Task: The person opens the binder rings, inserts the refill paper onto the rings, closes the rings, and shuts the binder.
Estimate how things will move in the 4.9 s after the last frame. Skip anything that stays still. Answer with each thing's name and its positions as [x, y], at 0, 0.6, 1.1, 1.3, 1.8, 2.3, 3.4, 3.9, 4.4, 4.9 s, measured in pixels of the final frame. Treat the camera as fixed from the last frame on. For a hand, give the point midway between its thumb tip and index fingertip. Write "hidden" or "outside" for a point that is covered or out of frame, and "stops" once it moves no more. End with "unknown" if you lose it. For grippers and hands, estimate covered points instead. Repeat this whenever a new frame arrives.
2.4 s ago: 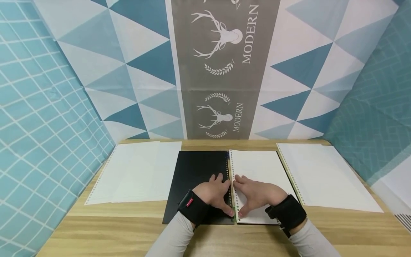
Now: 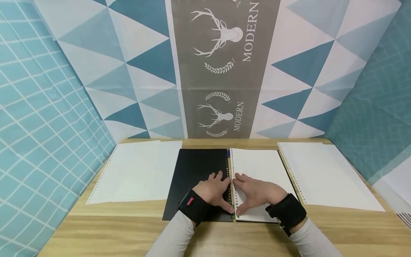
left hand: [229, 197] [228, 197] [230, 197] [229, 197] [229, 197] [228, 197] [228, 197] [228, 196] [224, 143] [232, 127]

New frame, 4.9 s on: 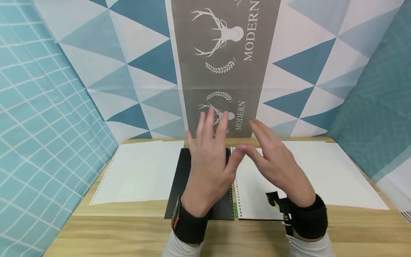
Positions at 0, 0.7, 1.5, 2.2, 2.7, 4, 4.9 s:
left hand: [233, 128] [300, 171] [289, 173] [288, 203] [278, 215] [273, 205] [268, 201]
right hand: [243, 134] [352, 134] unknown

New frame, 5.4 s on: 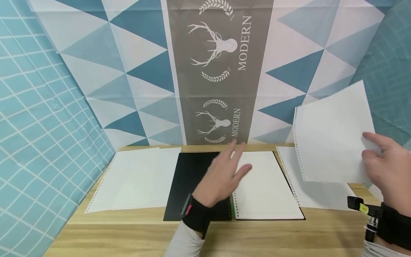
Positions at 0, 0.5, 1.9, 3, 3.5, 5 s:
white punched refill sheet: [334, 138] [308, 127] [271, 181] [254, 176] [259, 176] [259, 175]
left hand: [245, 155] [209, 134] [211, 136] [216, 139] [219, 141] unknown
right hand: [371, 141] [341, 134] [281, 173] [268, 176] [275, 177] [276, 179]

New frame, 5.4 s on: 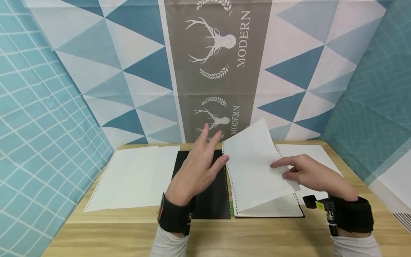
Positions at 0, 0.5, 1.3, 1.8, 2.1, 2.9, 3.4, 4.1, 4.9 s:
white punched refill sheet: [258, 169] [256, 179] [259, 177] [258, 177] [257, 176] [258, 178] [259, 178] [261, 179] [262, 182]
right hand: [275, 175] [270, 176] [275, 176] [274, 177] [272, 179] [274, 184] [277, 185] [278, 184] [271, 185]

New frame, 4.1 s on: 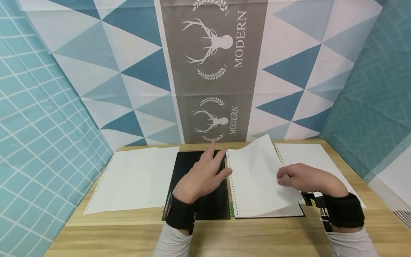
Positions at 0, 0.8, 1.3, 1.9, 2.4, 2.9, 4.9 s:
white punched refill sheet: [316, 174] [316, 174] [316, 174] [316, 174] [316, 174] [316, 174] [306, 165]
left hand: [225, 159] [234, 183] [238, 195] [242, 193] [261, 205] [265, 211] [266, 213]
right hand: [276, 184] [270, 185] [308, 171] [327, 183] [334, 181] [334, 180] [337, 163]

